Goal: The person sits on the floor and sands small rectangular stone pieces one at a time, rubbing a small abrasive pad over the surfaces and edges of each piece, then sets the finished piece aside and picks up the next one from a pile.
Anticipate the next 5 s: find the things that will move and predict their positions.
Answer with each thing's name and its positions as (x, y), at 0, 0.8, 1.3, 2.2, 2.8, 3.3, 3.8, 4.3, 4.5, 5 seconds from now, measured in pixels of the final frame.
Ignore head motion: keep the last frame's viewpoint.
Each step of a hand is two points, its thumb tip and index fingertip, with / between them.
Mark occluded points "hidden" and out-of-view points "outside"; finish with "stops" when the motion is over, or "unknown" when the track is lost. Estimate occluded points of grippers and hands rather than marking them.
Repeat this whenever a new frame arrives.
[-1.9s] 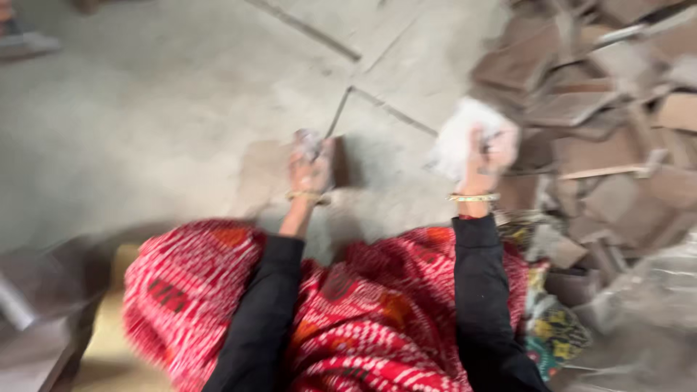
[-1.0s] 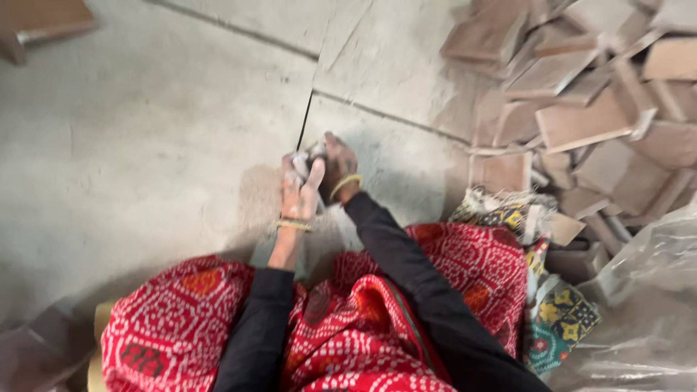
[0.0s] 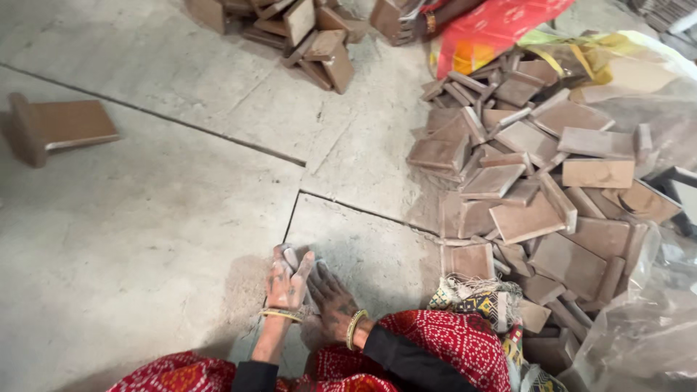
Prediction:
brown T-shaped stone piece: (298, 272) (300, 271) (310, 273) (298, 274) (297, 272) (297, 275) (287, 273) (278, 277) (274, 277) (280, 272)
light blue sandpaper pad: (319, 272) (321, 274) (329, 270) (312, 252) (312, 245) (318, 256) (318, 283) (324, 289) (312, 278) (320, 281)
left hand: (310, 258)/(296, 249) (315, 249)/(292, 234) (321, 263)/(296, 248) (308, 261)/(293, 249) (308, 259)/(291, 247) (309, 258)/(291, 245) (290, 270)/(279, 252) (274, 269)/(250, 258) (237, 263)/(243, 263) (270, 273)/(248, 263)
right hand: (311, 312)/(308, 274) (316, 328)/(314, 289) (322, 305)/(314, 278) (314, 288)/(296, 265) (318, 281)/(298, 260) (317, 292)/(302, 269) (317, 307)/(301, 284) (319, 320)/(309, 296) (314, 302)/(303, 286) (316, 307)/(308, 289)

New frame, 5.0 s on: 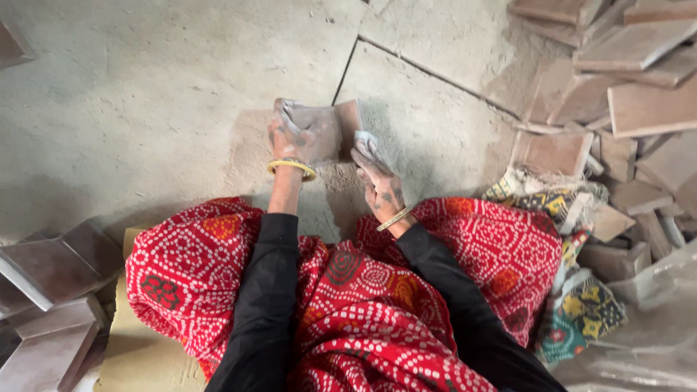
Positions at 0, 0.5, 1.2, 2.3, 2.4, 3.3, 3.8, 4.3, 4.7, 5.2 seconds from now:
brown T-shaped stone piece: (323, 132) (324, 132) (323, 130) (322, 133) (320, 133) (345, 134) (337, 134) (332, 132) (342, 131) (340, 134)
light blue sandpaper pad: (366, 144) (367, 135) (361, 89) (367, 151) (365, 139) (386, 152) (374, 134) (363, 112) (373, 130) (372, 99)
left hand: (313, 131)/(291, 116) (320, 126)/(295, 107) (320, 123)/(299, 107) (309, 123)/(284, 114) (310, 122)/(285, 114) (340, 143)/(324, 126) (334, 140)/(316, 124) (342, 139)/(320, 117) (348, 138)/(326, 123) (350, 141)/(327, 123)
right hand: (359, 169)/(352, 150) (366, 163)/(358, 142) (356, 125)/(345, 101) (358, 180)/(356, 154) (357, 169)/(354, 144) (390, 188)/(389, 163) (371, 168)/(370, 141) (357, 154)/(355, 129) (373, 158)/(370, 134) (362, 129)/(362, 100)

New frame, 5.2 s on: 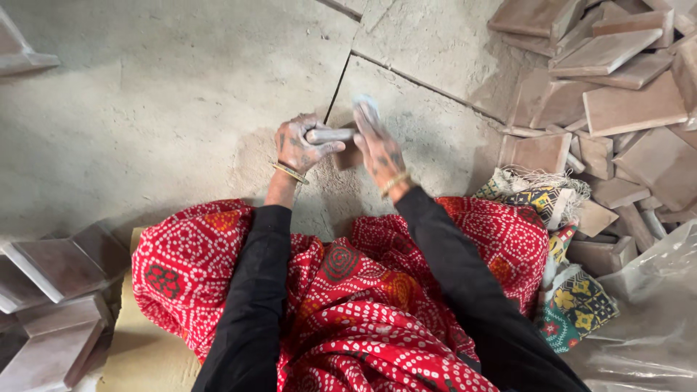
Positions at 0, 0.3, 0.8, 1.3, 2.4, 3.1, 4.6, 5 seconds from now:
brown T-shaped stone piece: (337, 140) (342, 140) (347, 139) (345, 138) (343, 138) (339, 144) (341, 151) (336, 167)
light blue sandpaper pad: (366, 108) (374, 127) (391, 164) (376, 112) (392, 164) (324, 172) (330, 163) (345, 148)
left hand: (346, 146)/(325, 130) (347, 146)/(326, 133) (348, 145)/(328, 130) (352, 143)/(330, 127) (336, 150)/(323, 135) (340, 175)/(330, 157) (306, 161)/(316, 152) (334, 186)/(323, 156)
right hand: (357, 136)/(357, 109) (366, 154)/(365, 127) (399, 192)/(394, 167) (367, 146)/(367, 119) (389, 189)/(389, 164) (337, 188)/(328, 162) (354, 198)/(341, 177) (352, 181)/(350, 152)

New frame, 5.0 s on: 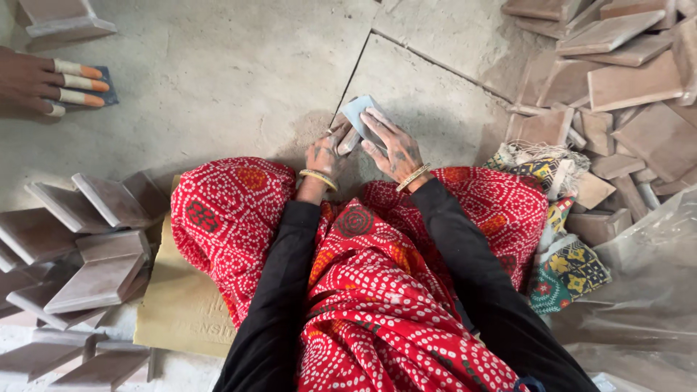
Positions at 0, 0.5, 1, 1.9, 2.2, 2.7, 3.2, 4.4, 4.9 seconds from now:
brown T-shaped stone piece: (351, 138) (359, 141) (350, 140) (359, 140) (346, 142) (372, 121) (380, 116) (366, 134) (379, 113)
light blue sandpaper pad: (360, 114) (353, 139) (358, 123) (340, 145) (355, 123) (351, 122) (398, 96) (390, 119) (398, 99)
left hand: (348, 156)/(339, 127) (344, 161)/(344, 151) (337, 159)/(330, 135) (337, 156)/(332, 150) (333, 147)/(328, 147) (352, 122)/(349, 123) (376, 116)/(371, 101) (366, 130)/(365, 116) (378, 115)/(374, 103)
right hand: (366, 146)/(365, 118) (371, 159)/(366, 138) (360, 153)/(354, 129) (362, 163)/(357, 142) (366, 150)/(366, 121) (367, 140)/(361, 117) (407, 123)/(407, 98) (402, 147)/(405, 121) (401, 131)/(400, 103)

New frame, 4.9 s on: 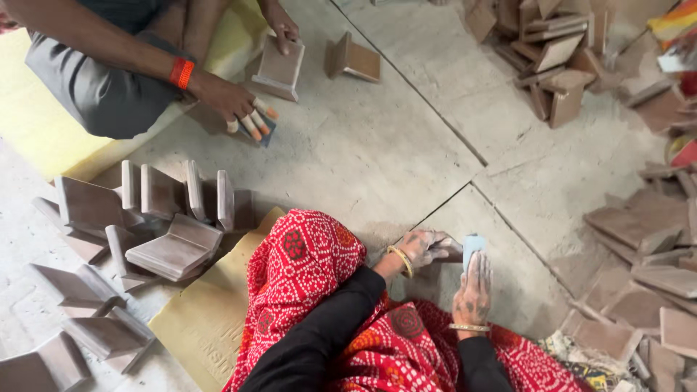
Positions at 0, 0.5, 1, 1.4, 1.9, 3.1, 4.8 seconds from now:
brown T-shaped stone piece: (446, 250) (446, 255) (450, 256) (452, 262) (429, 265) stops
left hand: (447, 252)/(447, 240) (450, 259)/(454, 244) (452, 261)/(455, 247) (452, 262)/(452, 245) (371, 181)/(417, 177) (266, 309)/(265, 285) outside
right hand: (464, 276)/(474, 252) (460, 267)/(475, 247) (462, 266)/(475, 246) (469, 279)/(483, 260) (469, 283)/(484, 265) (458, 273)/(470, 253) unknown

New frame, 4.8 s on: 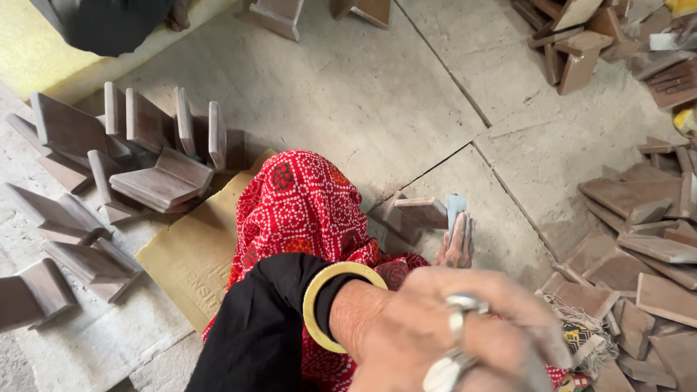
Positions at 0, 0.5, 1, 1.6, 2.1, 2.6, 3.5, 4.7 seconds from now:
brown T-shaped stone piece: (417, 215) (417, 215) (417, 215) (417, 215) (417, 215) (417, 215) (427, 206) (437, 210)
light blue sandpaper pad: hidden hidden hidden (458, 209) (456, 213) (453, 217) (442, 189) (462, 202)
left hand: outside/(509, 387) (450, 359)/(503, 352) outside (572, 378)/outside (523, 213)/(539, 202) (387, 214)/(392, 191) (416, 212)/(423, 196) (422, 217)/(432, 203)

